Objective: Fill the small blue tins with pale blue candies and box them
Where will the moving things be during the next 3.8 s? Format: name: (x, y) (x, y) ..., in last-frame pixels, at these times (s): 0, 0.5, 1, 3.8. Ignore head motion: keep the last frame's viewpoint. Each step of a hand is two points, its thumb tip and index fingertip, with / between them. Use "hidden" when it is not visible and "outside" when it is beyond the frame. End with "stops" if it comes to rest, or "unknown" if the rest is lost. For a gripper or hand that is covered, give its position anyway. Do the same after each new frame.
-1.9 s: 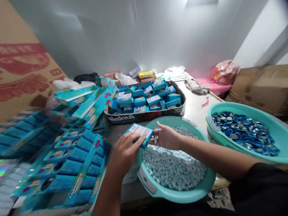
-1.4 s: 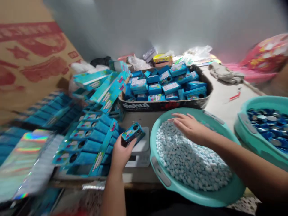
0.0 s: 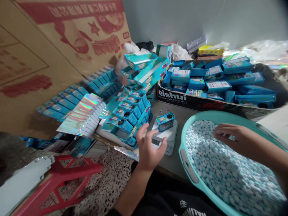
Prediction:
small blue candy tin: (165, 121) (141, 142) (104, 145) (185, 160)
left hand: (165, 137)/(158, 130) (150, 142)/(147, 134) (111, 151)/(108, 150) (164, 151)/(159, 134)
right hand: (213, 135)/(214, 140) (215, 134)/(212, 136) (213, 131)/(212, 136) (192, 170)/(191, 164)

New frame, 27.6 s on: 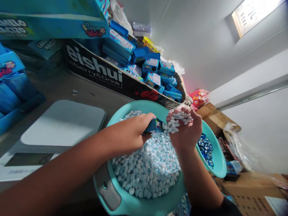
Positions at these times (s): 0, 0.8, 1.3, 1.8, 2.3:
small blue candy tin: (154, 125) (148, 110) (145, 106) (148, 111) (144, 105)
left hand: (152, 135)/(157, 124) (150, 119)/(147, 105) (148, 117)/(143, 101) (148, 121)/(146, 106) (149, 115)/(143, 99)
right hand: (192, 110)/(185, 111) (153, 114)/(151, 115) (137, 128)/(133, 131) (135, 125)/(129, 132) (155, 118)/(150, 121)

